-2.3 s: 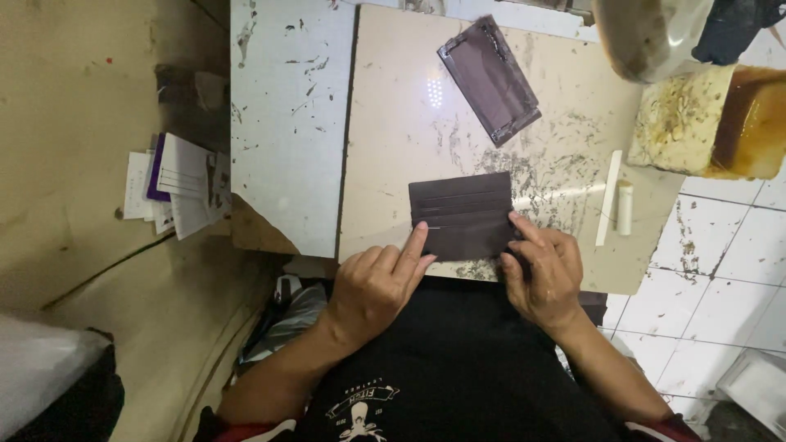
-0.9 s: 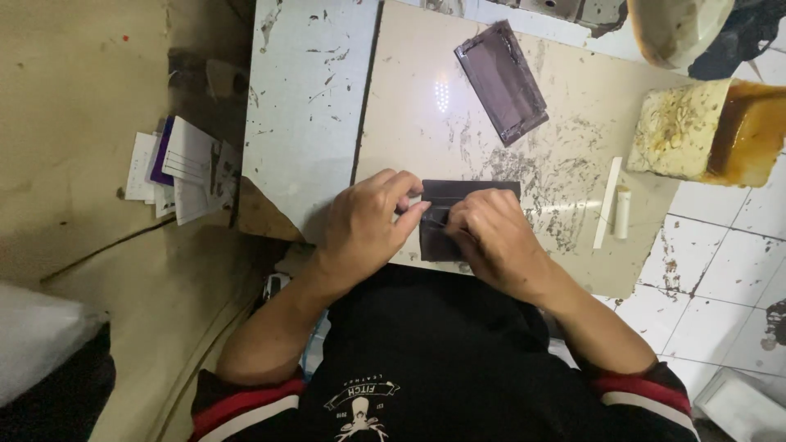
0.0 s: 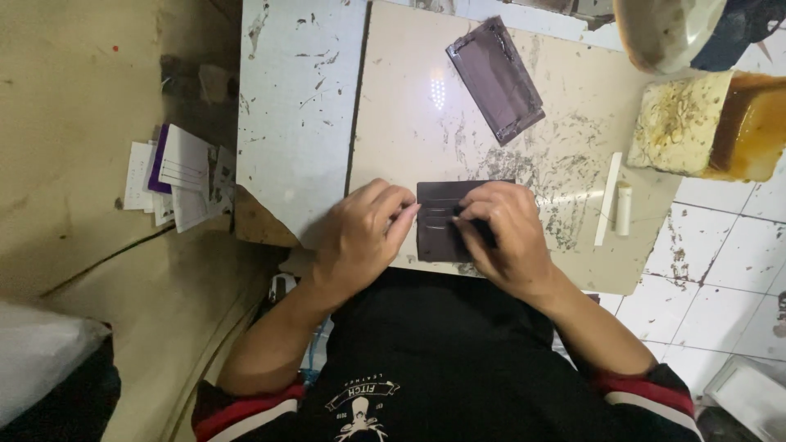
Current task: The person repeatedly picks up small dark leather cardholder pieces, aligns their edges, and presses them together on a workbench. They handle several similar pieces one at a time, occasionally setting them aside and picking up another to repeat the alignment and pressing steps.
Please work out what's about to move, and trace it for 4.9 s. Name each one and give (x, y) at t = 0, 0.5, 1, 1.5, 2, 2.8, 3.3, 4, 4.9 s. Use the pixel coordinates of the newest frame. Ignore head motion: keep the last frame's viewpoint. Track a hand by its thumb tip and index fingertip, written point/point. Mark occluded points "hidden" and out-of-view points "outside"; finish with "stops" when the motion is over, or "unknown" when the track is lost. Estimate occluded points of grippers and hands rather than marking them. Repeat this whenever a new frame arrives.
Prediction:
dark leather card-slot panel: (464, 221) (470, 217) (470, 216) (474, 216) (475, 217) (486, 215) (487, 214) (483, 215) (476, 219)
left hand: (416, 209)/(413, 205) (421, 228)/(428, 212) (420, 228)/(426, 212) (425, 244)/(429, 227) (431, 245)/(433, 225) (434, 246)/(440, 225) (434, 242)/(442, 223) (433, 244)/(439, 223) (426, 242)/(431, 225)
right hand: (459, 216)/(463, 218) (463, 236)/(465, 231) (461, 235)/(459, 236) (513, 243)/(521, 241) (507, 243)/(515, 241) (510, 245)/(516, 245) (508, 244)/(514, 240) stops

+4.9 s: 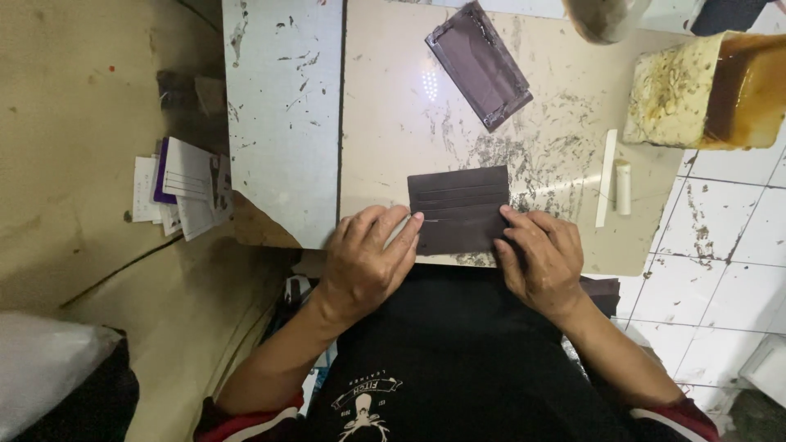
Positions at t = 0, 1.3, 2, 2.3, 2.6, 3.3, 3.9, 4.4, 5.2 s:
dark leather card-slot panel: (459, 211) (475, 208) (465, 209) (467, 207) (482, 206) (487, 218) (487, 218) (487, 218) (477, 202)
left hand: (415, 237)/(418, 219) (427, 240)/(430, 216) (426, 244)/(427, 217) (425, 244)/(428, 217) (432, 244)/(435, 216) (395, 224)/(399, 208) (351, 229)/(347, 213) (421, 239)/(423, 226) (436, 237)/(434, 212)
right hand: (495, 238)/(503, 232) (514, 235)/(516, 228) (501, 245)/(503, 228) (502, 244)/(504, 229) (512, 240)/(514, 226) (526, 191)/(526, 155) (356, 207)/(356, 149) (517, 168)/(522, 139) (507, 241)/(510, 212)

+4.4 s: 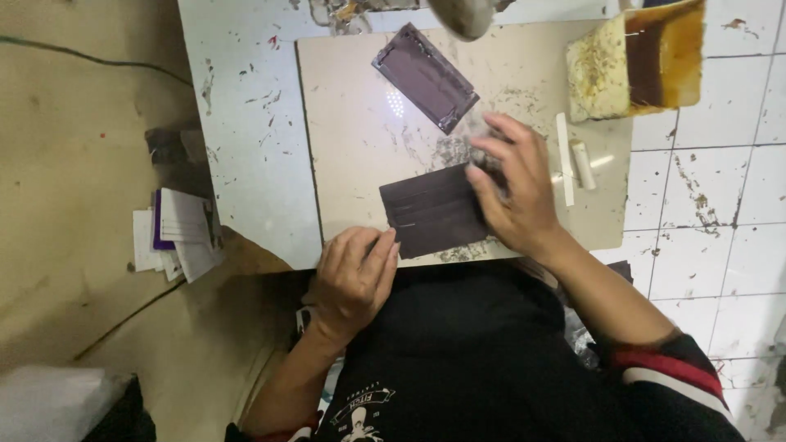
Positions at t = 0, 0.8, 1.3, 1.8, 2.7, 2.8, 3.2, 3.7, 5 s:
left hand: (396, 245)/(395, 232) (410, 241)/(404, 218) (381, 229)/(380, 220) (409, 247)/(401, 226) (362, 195)/(367, 180) (385, 185)/(389, 172) (415, 180)/(415, 163) (416, 254)/(408, 229) (392, 245)/(386, 227)
right hand: (471, 165)/(470, 138) (480, 234)/(478, 207) (501, 213)/(503, 200) (481, 235)/(480, 212) (526, 203)/(519, 214) (528, 205)/(520, 217) (515, 206)/(512, 205) (477, 241)/(474, 223) (484, 241)/(485, 218)

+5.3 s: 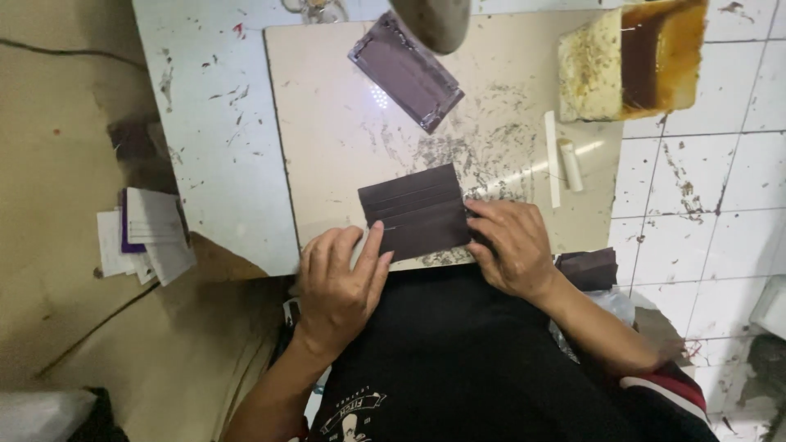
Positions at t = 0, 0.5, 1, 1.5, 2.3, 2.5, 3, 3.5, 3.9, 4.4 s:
dark leather card-slot panel: (415, 214) (426, 216) (457, 239) (427, 218) (429, 228) (429, 228) (429, 228) (477, 240) outside (538, 110)
left hand: (389, 255)/(379, 227) (396, 193)/(390, 168) (438, 252)/(445, 245) (451, 271)/(448, 242) (334, 240)/(305, 202) (347, 245)/(313, 198) (376, 214)/(345, 160) (501, 266)/(520, 237) (519, 195)/(529, 157) (507, 180)/(515, 146)
right hand: (463, 244)/(466, 220) (484, 230)/(480, 212) (519, 218)/(509, 205) (465, 206)/(469, 191) (313, 172)/(298, 128) (366, 168)/(313, 92) (446, 183)/(405, 107) (512, 248)/(529, 208) outside (580, 129)/(584, 129)

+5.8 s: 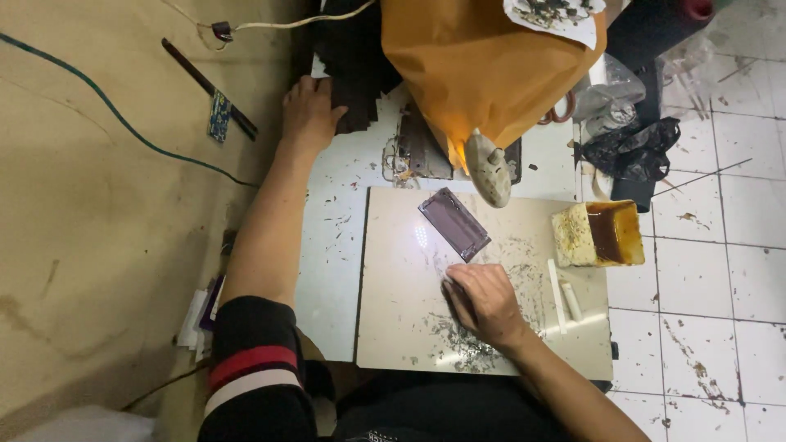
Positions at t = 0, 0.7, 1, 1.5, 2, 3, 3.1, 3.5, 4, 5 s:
leather pocket piece with glued edges: (453, 225) (453, 225) (455, 228) (496, 303) (458, 369) (459, 411) (469, 383) (468, 371) (462, 370) (444, 345)
dark leather card-slot panel with fabric lining: (322, 93) (439, 306) (449, 320) stops
left hand: (344, 107)/(328, 80) (441, 304)/(447, 283) (470, 353)/(469, 317) (483, 398)/(471, 345) (425, 377)/(415, 377) (424, 373)/(426, 374) (431, 365)/(431, 367) (437, 357)/(438, 360) (428, 357)/(426, 362) (414, 334)/(410, 344)
right hand: (446, 287)/(448, 271) (508, 258)/(508, 241) (495, 262)/(480, 244) (539, 319)/(549, 297) (503, 369)/(523, 334) (482, 318)/(492, 287) (483, 322)/(495, 287) (493, 326)/(500, 295) (524, 350)/(510, 310) (485, 328)/(499, 297)

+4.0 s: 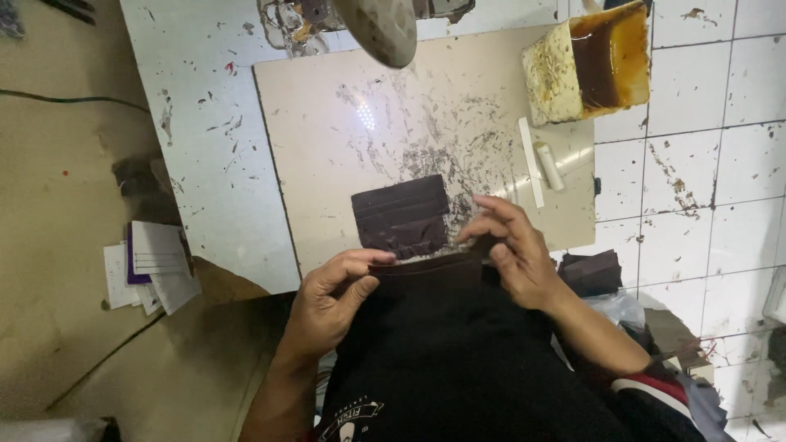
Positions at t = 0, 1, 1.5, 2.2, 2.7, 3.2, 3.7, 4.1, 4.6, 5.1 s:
leather pocket piece with glued edges: (426, 273) (406, 245) stops
left hand: (379, 276)/(379, 280) (364, 246)/(364, 257) (365, 243)/(362, 256) (366, 244)/(363, 256) (362, 245)/(358, 255) (364, 245)/(360, 256) stops
right hand: (491, 244)/(473, 196) (447, 220)/(460, 181) (447, 222)/(458, 180) (445, 220)/(446, 192) (442, 218)/(441, 199) (442, 218)/(439, 199) (443, 217)/(441, 199) (447, 219)/(443, 200) (447, 220)/(444, 201) (446, 221)/(450, 193)

